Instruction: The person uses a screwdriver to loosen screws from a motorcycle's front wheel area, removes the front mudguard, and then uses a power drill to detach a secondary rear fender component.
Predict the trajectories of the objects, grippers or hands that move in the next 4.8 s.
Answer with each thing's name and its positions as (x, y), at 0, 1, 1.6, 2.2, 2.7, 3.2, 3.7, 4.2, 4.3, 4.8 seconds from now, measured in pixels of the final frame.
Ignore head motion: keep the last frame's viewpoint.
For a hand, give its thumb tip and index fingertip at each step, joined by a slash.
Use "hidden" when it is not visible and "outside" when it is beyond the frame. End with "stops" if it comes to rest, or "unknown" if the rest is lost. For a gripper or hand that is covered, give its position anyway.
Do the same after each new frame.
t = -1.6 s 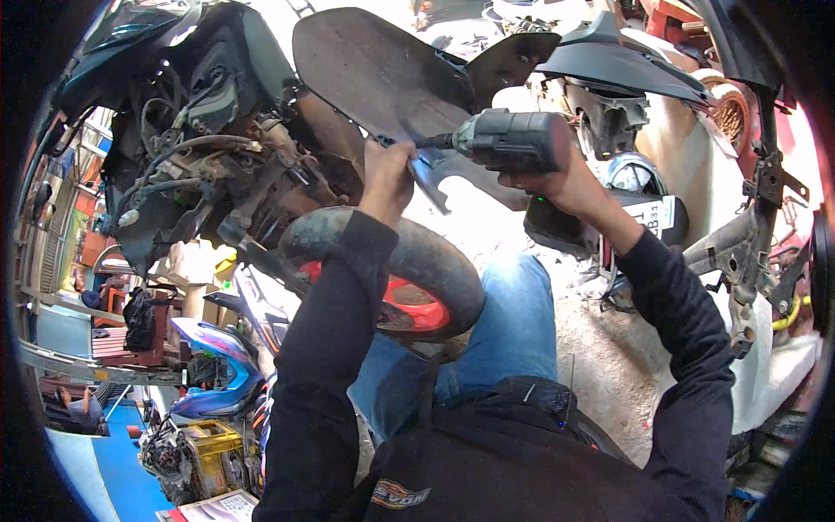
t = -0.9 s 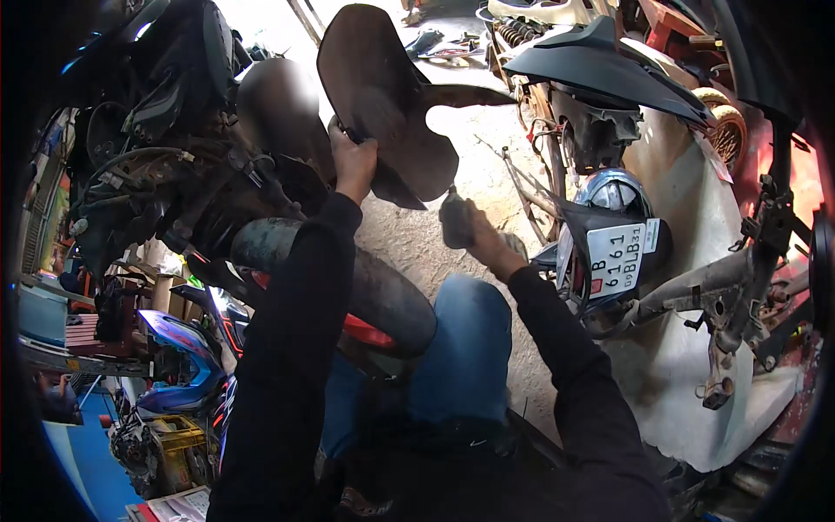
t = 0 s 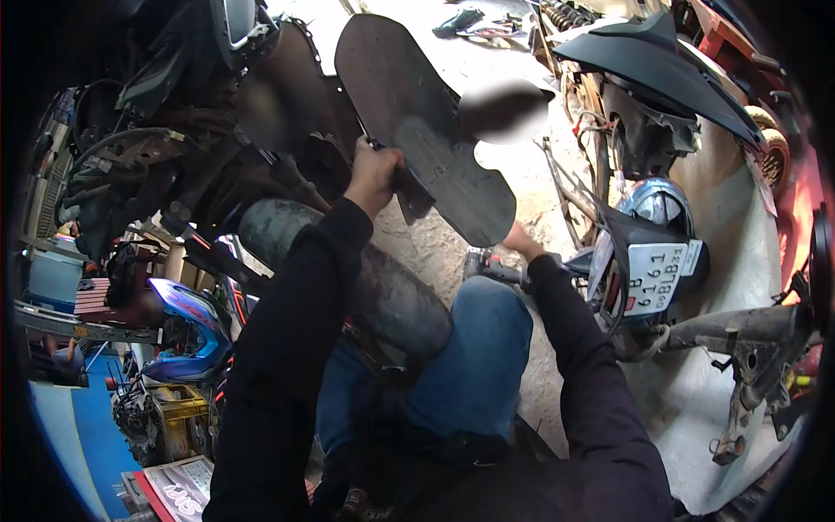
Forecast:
dark motorcycle front mudguard: (420, 130) (408, 151) (329, 243) (168, 440) (192, 503) outside outside outside outside outside
left hand: (392, 161)/(378, 144) (351, 188)/(354, 150) (279, 285)/(291, 255) (186, 474)/(198, 461) outside/(210, 519) outside outside (233, 520)/outside outside outside
right hand: (481, 237)/(478, 220) (499, 215)/(502, 166) (459, 252)/(466, 262) (125, 402)/(162, 394) (152, 439)/(161, 429) (166, 481)/(170, 474) (180, 481)/(186, 482) (201, 449)/(210, 446) (209, 444)/(217, 440) (241, 445)/(242, 450)

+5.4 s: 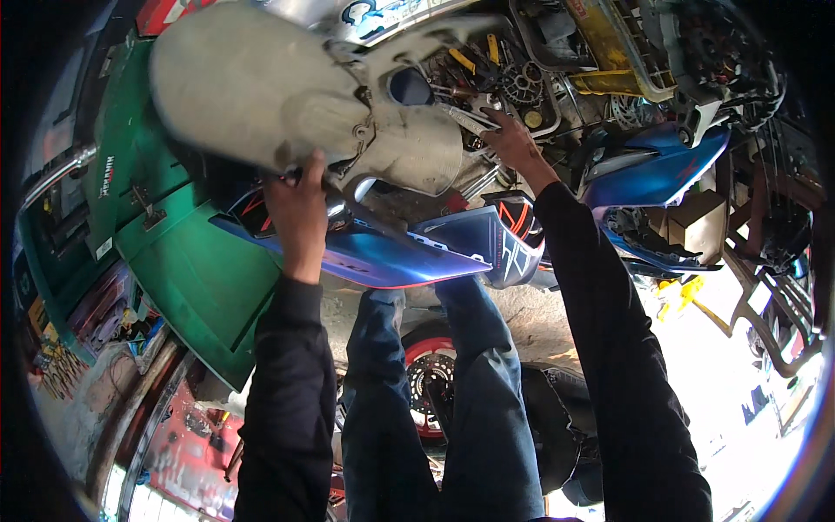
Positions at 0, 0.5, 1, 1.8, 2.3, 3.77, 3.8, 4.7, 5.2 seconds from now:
dark motorcycle front mudguard: (313, 111) (418, 117) (500, 192) (529, 206) (563, 213) (462, 237) (463, 237) (474, 260) (467, 268)
long blue side fairing with red edge: (372, 258) (372, 258) (372, 258) (372, 258) (374, 258) (287, 308) stops
left hand: (324, 149)/(301, 143) (391, 126)/(366, 114) (487, 208)/(481, 215) (492, 232)/(477, 211) (474, 246)/(456, 233) (427, 248)/(426, 234) (427, 250)/(426, 234) (428, 264)/(429, 251) (424, 285)/(422, 274)
right hand: (488, 136)/(493, 111) (468, 151)/(469, 135) (551, 210)/(551, 197) (567, 243)/(560, 235) (599, 258)/(591, 243) (465, 153)/(461, 134) (463, 148)/(461, 130) (462, 241)/(452, 229) (448, 265)/(452, 259)

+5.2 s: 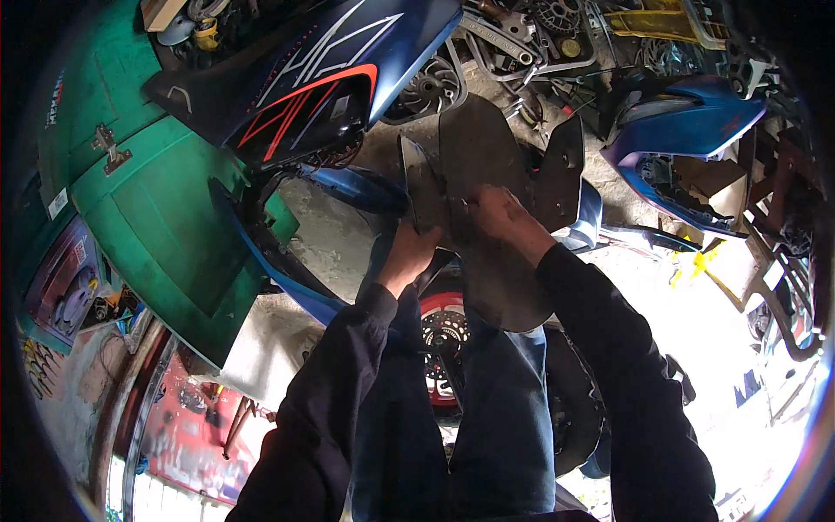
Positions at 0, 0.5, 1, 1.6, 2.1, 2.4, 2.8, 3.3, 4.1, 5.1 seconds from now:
dark motorcycle front mudguard: (489, 209) (501, 235) (477, 215) (484, 198) (472, 200) (473, 203) (470, 197) (484, 194) (522, 174) (478, 155)
left hand: (439, 228)/(436, 216) (451, 239)/(448, 212) (431, 231)/(437, 184) (428, 234)/(430, 192) (421, 242)/(415, 225) (419, 248)/(416, 224) (390, 212)/(423, 205) (454, 212)/(465, 213) (452, 192)/(460, 187) (417, 175)/(425, 161)
right hand: (466, 205)/(470, 199) (473, 208)/(474, 215) (460, 185)/(458, 194) (436, 218)/(432, 218) (439, 229)/(441, 200) (438, 231)/(438, 199) (463, 241)/(452, 213) (495, 258)/(486, 236) (497, 233)/(499, 213) (470, 197)/(463, 181)

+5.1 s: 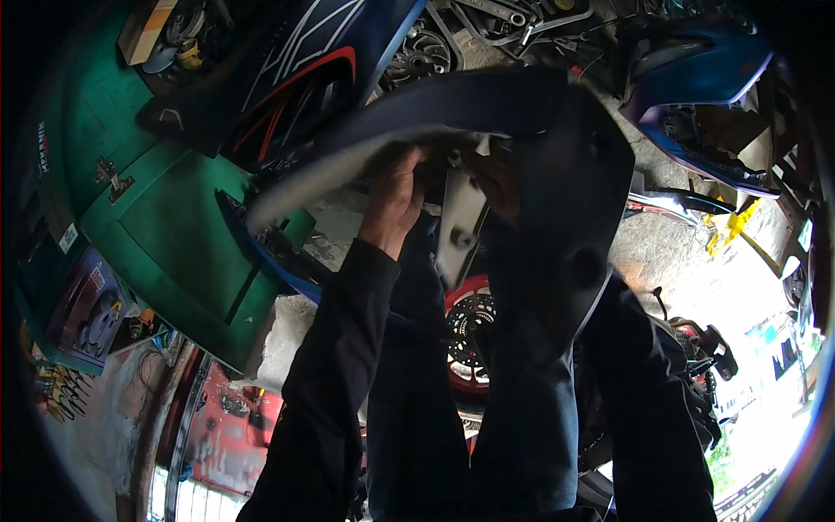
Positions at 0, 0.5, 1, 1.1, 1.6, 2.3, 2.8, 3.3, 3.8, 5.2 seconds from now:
dark motorcycle front mudguard: (483, 124) (425, 119) (410, 121) (411, 121) (413, 114) (406, 115) (407, 129) (422, 138) (416, 202) (402, 164)
small metal wrench: hidden hidden (419, 163) (419, 163) hidden hidden hidden hidden hidden (386, 206)
left hand: (422, 154)/(429, 138) (400, 165)/(398, 147) (391, 154)/(395, 147) (390, 156)/(395, 147) (391, 153)/(392, 146) (382, 166)/(379, 151) (396, 183)/(397, 168) (392, 192)/(404, 182) (358, 218)/(365, 204) (321, 150)/(323, 157)
right hand: (479, 170)/(470, 153) (464, 166)/(456, 160) (448, 200)/(447, 197) (445, 204)/(441, 194) (443, 218)/(446, 209) (441, 206)/(432, 180) (421, 184)/(425, 160) (432, 199)/(427, 181) (421, 256)/(419, 251) (400, 232)/(400, 202)

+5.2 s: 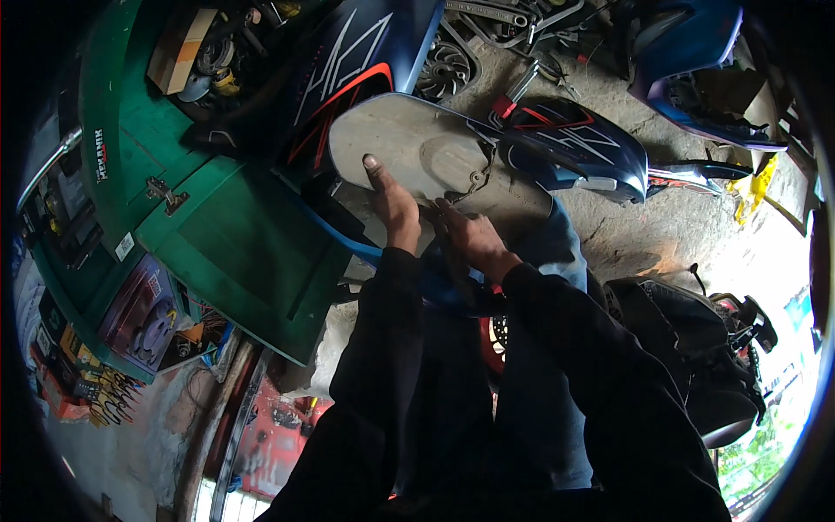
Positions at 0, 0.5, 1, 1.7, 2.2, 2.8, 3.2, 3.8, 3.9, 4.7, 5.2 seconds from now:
dark motorcycle front mudguard: (441, 163) (441, 169) (444, 172) (451, 171) (445, 180) (451, 189) (474, 195) (489, 199) (489, 194) (472, 193) (466, 189)
small metal wrench: (431, 204) (427, 211) (443, 214) hidden hidden (459, 233) (467, 239) (466, 237) stops
left hand: (370, 156)/(369, 165) (367, 173)/(360, 172) (367, 177)/(361, 175) (364, 169)/(357, 167) (382, 189)/(366, 181) (388, 213)/(391, 194) (407, 228)/(409, 209) (468, 235)/(452, 213) (458, 228)/(442, 210) (425, 246)/(425, 241) (413, 239)/(414, 233)
right hand: (445, 226)/(443, 199) (445, 226)/(443, 205) (462, 228)/(456, 212) (456, 229)/(450, 210) (482, 227)/(471, 217) (471, 250)/(467, 232) (477, 258)/(469, 237) (469, 254)/(462, 246) (470, 259)/(465, 255) (493, 257)/(465, 222) (497, 226)/(480, 210)

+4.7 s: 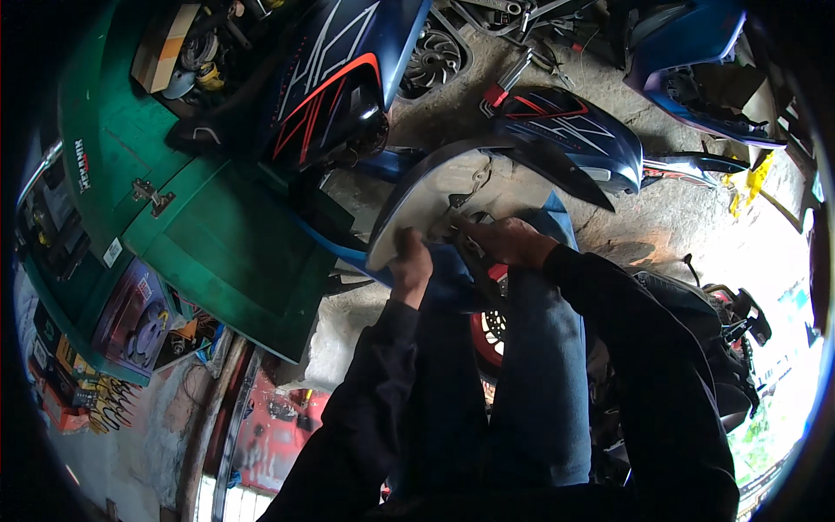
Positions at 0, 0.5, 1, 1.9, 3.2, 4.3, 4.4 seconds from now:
dark motorcycle front mudguard: (463, 183) (457, 178) (460, 187) (474, 180) (472, 180) (448, 174) (448, 174)
small metal wrench: (457, 224) (457, 223) (457, 222) hidden hidden (467, 177) (469, 178)
left hand: (416, 237)/(416, 232) (403, 230)/(404, 224) (414, 234)/(414, 227) (423, 235)/(424, 225) (429, 241)/(427, 227) (411, 221)/(411, 214) (411, 220)/(410, 212)
right hand: (485, 248)/(456, 212) (489, 217)/(472, 201) (475, 259)/(465, 227) (473, 254)/(460, 242) (483, 251)/(487, 253) (462, 211)/(470, 209) (460, 211)/(468, 209)

